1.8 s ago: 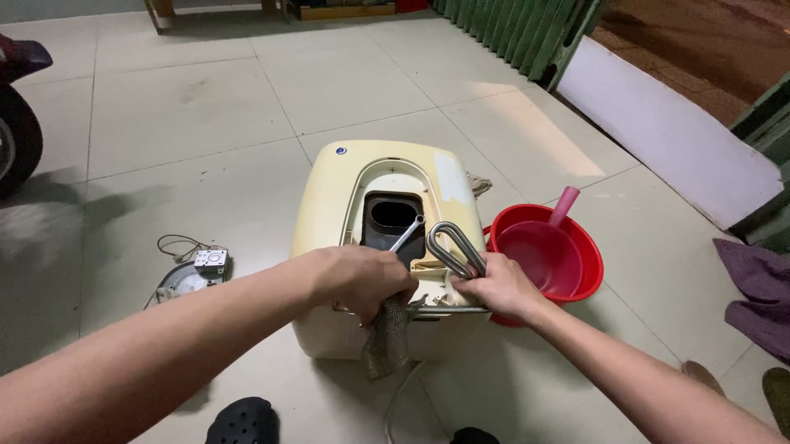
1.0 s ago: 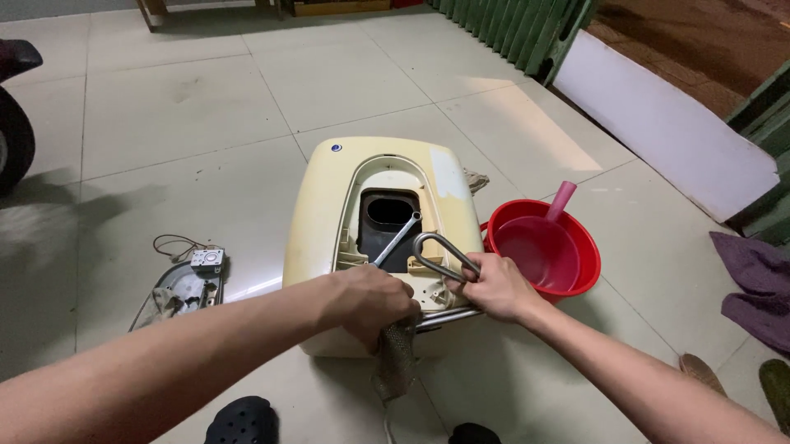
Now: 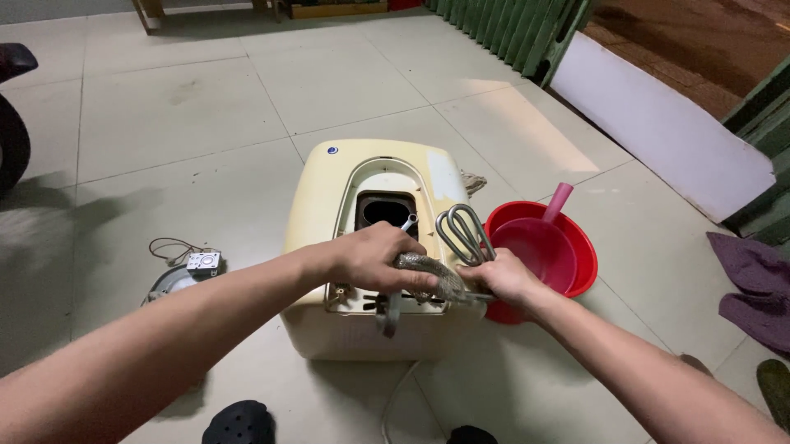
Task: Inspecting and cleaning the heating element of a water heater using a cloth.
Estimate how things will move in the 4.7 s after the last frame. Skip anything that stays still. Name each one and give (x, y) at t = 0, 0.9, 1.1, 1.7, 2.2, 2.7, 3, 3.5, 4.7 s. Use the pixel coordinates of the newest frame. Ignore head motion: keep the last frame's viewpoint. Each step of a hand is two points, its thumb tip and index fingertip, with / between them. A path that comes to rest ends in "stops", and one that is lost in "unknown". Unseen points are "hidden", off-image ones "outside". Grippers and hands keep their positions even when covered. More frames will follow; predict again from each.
looped metal heating element: (474, 297) (456, 281) (454, 286) (457, 292) (445, 284) (446, 283) (442, 282) (445, 282) (452, 281)
gray mesh scouring cloth: (434, 279) (415, 278) (417, 280) (496, 255) (451, 224) (449, 247) (427, 244) (411, 258) (428, 260)
left hand: (438, 282)/(406, 281) (406, 284)/(392, 271) (402, 281)/(400, 268) (494, 253)/(510, 231) (437, 212)/(446, 199) (439, 233)/(466, 196) (409, 232)/(448, 215) (410, 263)/(395, 263) (414, 245)/(423, 244)
right hand: (444, 270)/(456, 277) (434, 250)/(461, 242) (431, 260)/(469, 257) (446, 259)/(468, 264) (445, 265)/(470, 260) (454, 271)/(475, 272) (446, 263)/(475, 259) (448, 262)/(479, 258) (453, 260)/(482, 257)

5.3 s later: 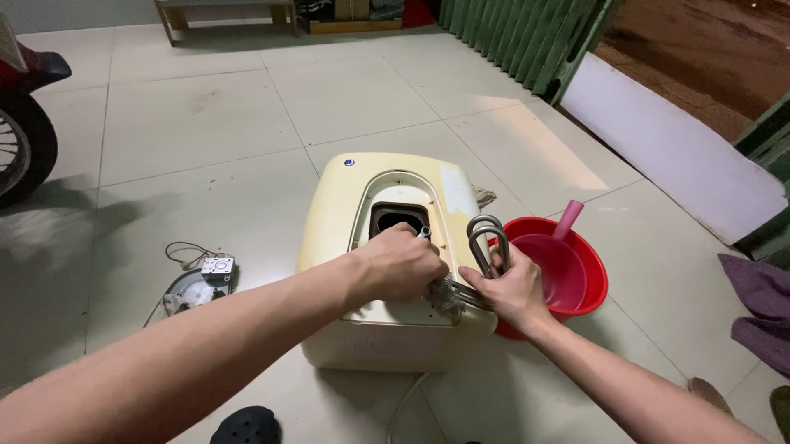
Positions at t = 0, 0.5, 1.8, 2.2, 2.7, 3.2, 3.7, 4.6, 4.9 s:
gray mesh scouring cloth: (439, 294) (435, 295) (444, 303) (443, 306) (443, 308) (452, 320) (452, 316) (433, 291) (432, 249)
left hand: (428, 281)/(425, 277) (417, 274)/(428, 273) (427, 287)/(434, 285) (424, 285)/(426, 288) (424, 285)/(427, 289) (439, 296)/(446, 297) (432, 303)/(446, 295) (415, 278)/(417, 285) (421, 261)/(417, 252)
right hand: (464, 273)/(495, 270) (462, 273)/(494, 270) (495, 240)/(489, 275) (492, 241)/(488, 276) (497, 239)/(489, 276) (494, 236)/(490, 274) (493, 237)/(489, 272) (495, 239)/(488, 273) (512, 241)/(489, 272)

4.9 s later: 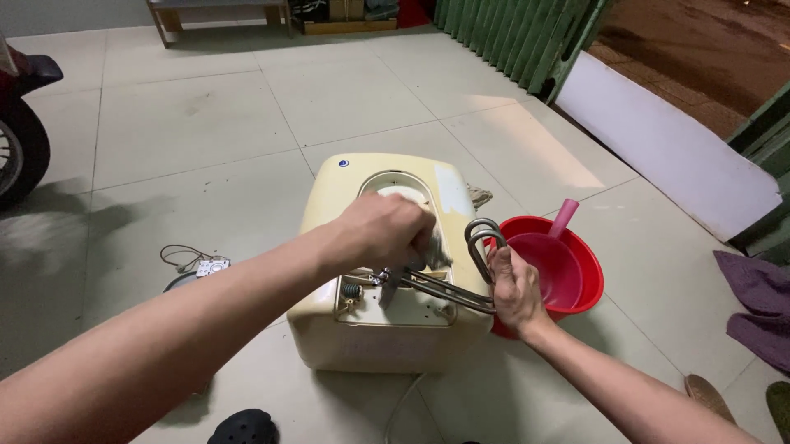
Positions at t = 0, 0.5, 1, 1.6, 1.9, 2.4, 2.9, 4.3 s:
gray mesh scouring cloth: (428, 249) (424, 278) (427, 273) (429, 282) (432, 285) (436, 285) (442, 289) (444, 293)
left hand: (418, 261)/(414, 253) (420, 271)/(412, 270) (408, 253)/(407, 255) (409, 296)/(413, 270) (411, 290)/(414, 269) (414, 285)/(419, 266) (416, 297)/(425, 268) (419, 303)/(428, 271)
right hand: (509, 240)/(486, 271) (509, 240)/(487, 274) (506, 242)/(487, 275) (494, 244)/(487, 276) (491, 244)/(487, 278) (488, 244)/(486, 276) stops

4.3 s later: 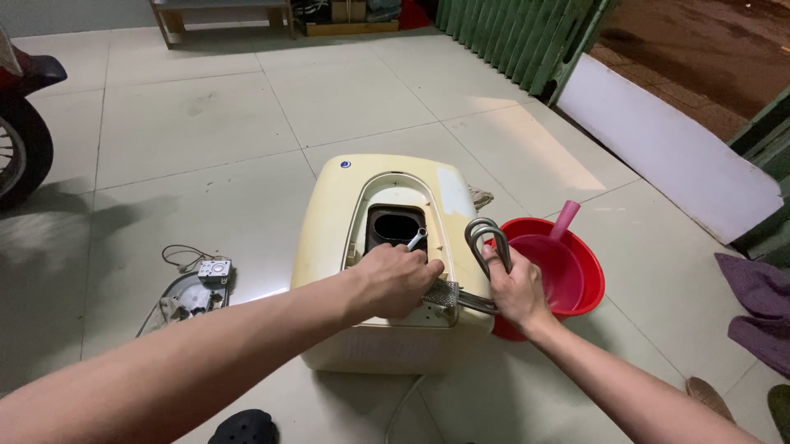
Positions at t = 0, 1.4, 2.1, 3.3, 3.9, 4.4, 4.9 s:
gray mesh scouring cloth: (442, 294) (440, 322) (428, 302) (430, 309) stops
left hand: (417, 304)/(426, 271) (450, 305)/(435, 295) (425, 278)/(420, 277) (432, 299)/(429, 282) (430, 303)/(430, 284) stops

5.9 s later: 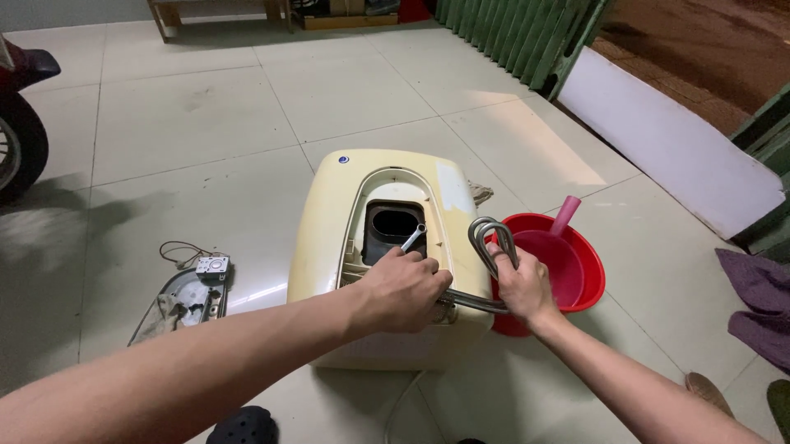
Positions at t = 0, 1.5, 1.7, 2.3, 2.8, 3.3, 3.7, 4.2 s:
right hand: (492, 245)/(499, 277) (491, 246)/(500, 280) (494, 247)/(503, 280) (494, 247)/(501, 280) (495, 244)/(502, 282) (489, 278)/(499, 278) (482, 274)/(498, 277) (489, 277)/(498, 276)

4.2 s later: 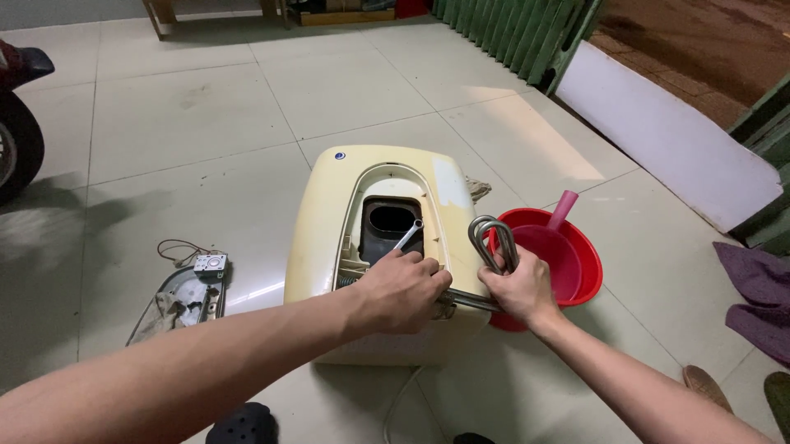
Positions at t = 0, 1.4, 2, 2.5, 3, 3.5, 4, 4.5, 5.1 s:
gray mesh scouring cloth: (441, 307) (443, 307) (443, 307) (443, 308) (441, 307) (429, 302) (434, 304) (424, 298) (421, 293)
left hand: (431, 303)/(437, 287) (431, 306)/(438, 287) (435, 305)/(436, 287) (434, 303)/(438, 286) (432, 302)/(437, 288) (424, 297)/(438, 283) (432, 301)/(438, 281) (425, 293)/(433, 283) (425, 298)/(421, 278)
right hand: (486, 273)/(496, 272) (482, 273)/(497, 273) (480, 271)/(498, 273) (482, 271)/(499, 272) (482, 272)/(497, 274) (479, 271)/(496, 273) (480, 272)/(493, 268) (473, 270)/(488, 267) (468, 269)/(483, 267)

